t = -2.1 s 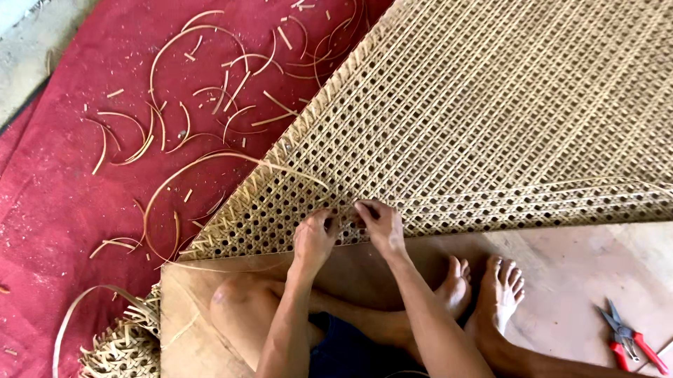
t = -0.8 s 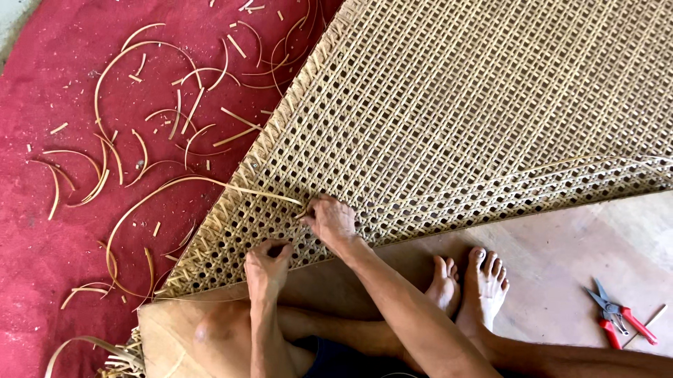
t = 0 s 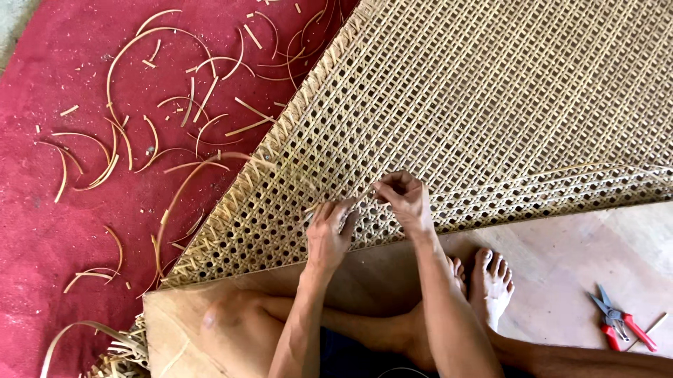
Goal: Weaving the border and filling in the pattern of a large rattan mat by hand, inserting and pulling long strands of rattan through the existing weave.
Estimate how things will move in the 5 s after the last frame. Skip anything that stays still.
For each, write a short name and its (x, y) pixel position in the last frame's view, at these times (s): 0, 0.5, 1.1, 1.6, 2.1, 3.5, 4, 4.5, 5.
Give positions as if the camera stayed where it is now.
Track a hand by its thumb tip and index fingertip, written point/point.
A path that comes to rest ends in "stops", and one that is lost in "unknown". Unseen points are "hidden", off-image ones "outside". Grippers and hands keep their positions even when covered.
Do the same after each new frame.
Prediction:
long thin rattan strand: (184, 184) (175, 194) (179, 190) (184, 197) (223, 180) (361, 203) (398, 193) (431, 188) (505, 209)
left hand: (351, 211)/(352, 200) (329, 235)/(324, 228) (325, 218)/(327, 214) (305, 231)/(304, 231) (273, 228)/(267, 224) (284, 214)/(283, 199) (307, 214)/(307, 205) (306, 221)/(307, 201) (337, 225)/(338, 207)
right hand: (369, 188)/(372, 187) (332, 209)/(336, 207) (341, 202)/(344, 199) (352, 191)/(351, 191) (445, 175)/(436, 176) (383, 192)/(367, 192) (464, 176)/(445, 174) (485, 174)/(467, 171) (672, 125)/(612, 125)

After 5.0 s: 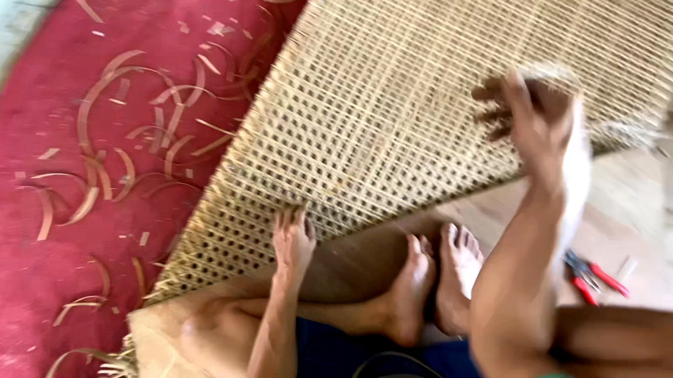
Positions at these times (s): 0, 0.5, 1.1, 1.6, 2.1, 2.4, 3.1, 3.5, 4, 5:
long thin rattan strand: (421, 168) (403, 169) (384, 171) (512, 127) (518, 129) (487, 133) (449, 192) (338, 261) outside (284, 285)
left hand: (304, 220)/(303, 203) (416, 266)/(416, 250) (544, 318)/(566, 320) (516, 275)/(571, 300) (435, 244)/(440, 222) (435, 237)/(445, 221) (311, 245)/(306, 248) (302, 226)/(303, 207) (334, 211)/(334, 211) (334, 211)/(330, 199)
right hand: (520, 70)/(487, 80) (419, 266)/(428, 247) (481, 169)/(479, 160) (387, 200)/(382, 199) (372, 175)/(369, 172) (380, 163)/(376, 169) (634, 126)/(633, 120) (416, 210)/(390, 198) (342, 201)/(342, 202) (333, 189)/(335, 183)

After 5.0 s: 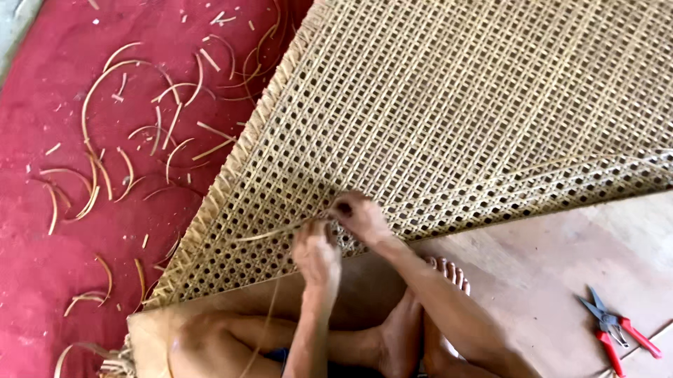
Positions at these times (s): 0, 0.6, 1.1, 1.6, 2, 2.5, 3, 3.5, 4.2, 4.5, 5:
long thin rattan strand: (269, 313) (163, 357) (181, 348) (170, 335) (187, 329) (201, 352) (376, 197) (383, 195) (346, 209) (429, 188) (408, 197)
left hand: (330, 232)/(327, 219) (333, 223)/(333, 217) (331, 233)/(329, 229) (324, 236)/(326, 231) (319, 229)/(318, 221) (273, 271)/(267, 270) (271, 253)/(268, 244) (322, 213)/(276, 212) (292, 220)/(300, 219) (291, 223)/(295, 219) (296, 222)/(304, 217)
right hand: (330, 211)/(333, 204) (338, 203)/(335, 200) (341, 207)/(340, 205) (333, 214)/(335, 211) (364, 187)/(366, 188) (366, 189)/(363, 186) (445, 172)/(438, 172) (431, 186)/(425, 187) (370, 191)/(355, 203) (546, 158)/(547, 158) (364, 199)/(351, 212)

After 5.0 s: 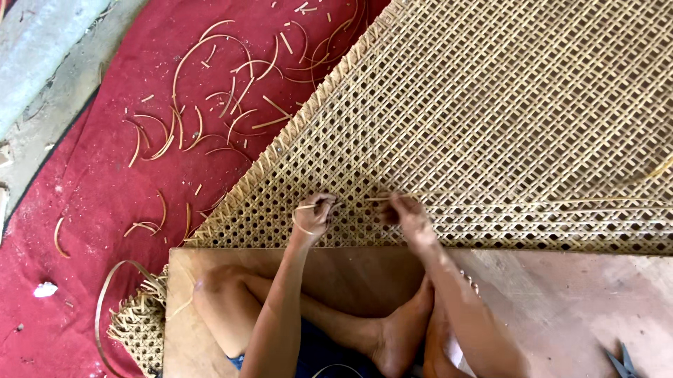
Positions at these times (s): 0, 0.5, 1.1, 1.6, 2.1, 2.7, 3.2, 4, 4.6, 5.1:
long thin rattan strand: (442, 201) (489, 186) (529, 200) (448, 220) (273, 272) (255, 220) (254, 215) (256, 203) (270, 264) (380, 269)
left hand: (329, 202)/(338, 200) (331, 211)/(333, 199) (380, 201)/(379, 189) (304, 221)/(297, 232) (413, 214)/(418, 206) (387, 225)/(386, 224) (379, 229)/(378, 224) (371, 212)/(372, 207) (388, 217)/(388, 211) (392, 210)/(395, 205)
right hand: (397, 191)/(382, 202) (456, 179)/(442, 180) (482, 199)/(473, 203) (595, 211)/(594, 211) (383, 258)/(386, 228) (395, 214)/(405, 204) (392, 215)/(392, 210) (383, 198)/(386, 198) (400, 197)/(404, 196) (403, 196)/(407, 195)

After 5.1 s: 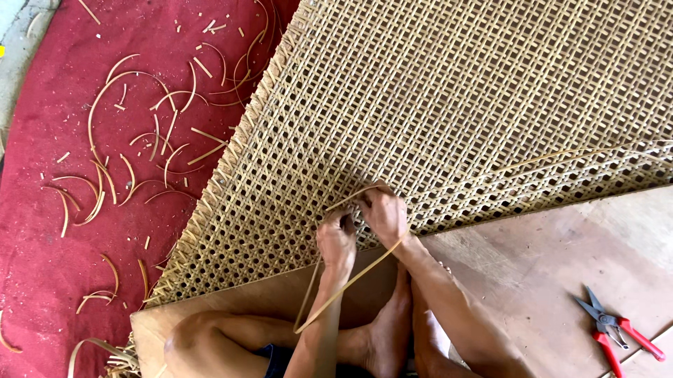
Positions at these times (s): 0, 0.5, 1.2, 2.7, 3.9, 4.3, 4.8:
long thin rattan strand: (352, 279) (249, 320) (263, 240) (392, 190) (454, 165) (467, 181) (466, 160)
left hand: (349, 218)/(352, 212) (300, 266)/(299, 256) (364, 221)/(361, 216) (307, 233)/(305, 210) (268, 201)/(260, 193) (319, 184)/(317, 175) (326, 213)/(334, 204)
right hand: (359, 200)/(362, 197) (376, 185)/(380, 181) (376, 192)/(379, 193) (440, 158)/(425, 171) (398, 184)/(394, 188) (551, 144)/(533, 152) (403, 182)/(383, 187)

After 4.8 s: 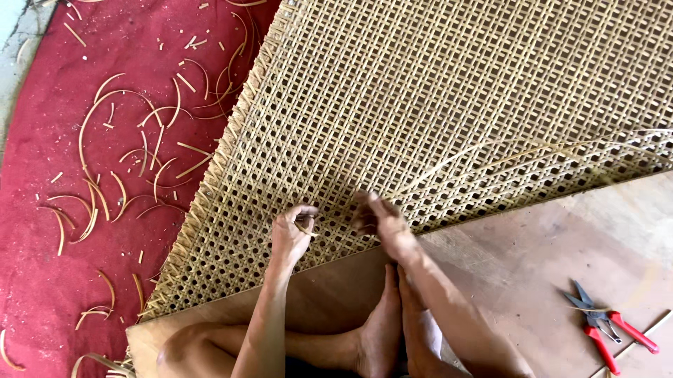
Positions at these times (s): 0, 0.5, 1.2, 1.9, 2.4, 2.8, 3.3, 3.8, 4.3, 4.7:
long thin rattan strand: (442, 164) (495, 164) (406, 247) (271, 302) (273, 308) (262, 312) (251, 276) (339, 234) (249, 260) (249, 248)
left hand: (310, 222)/(316, 213) (351, 206)/(354, 194) (342, 238)/(344, 230) (367, 222)/(372, 217) (366, 229)/(367, 223) (365, 218)/(368, 211) (405, 198)/(405, 186) (398, 191)/(399, 185) (380, 221)/(381, 217) (378, 216)/(381, 211)
right hand: (379, 189)/(361, 194) (558, 142)/(533, 150) (458, 207)/(448, 214) (381, 201)/(383, 201) (372, 203)/(374, 201) (375, 201)/(376, 198) (433, 168)/(434, 168) (434, 168)/(431, 168) (390, 193)/(392, 194) (387, 198)/(390, 192)

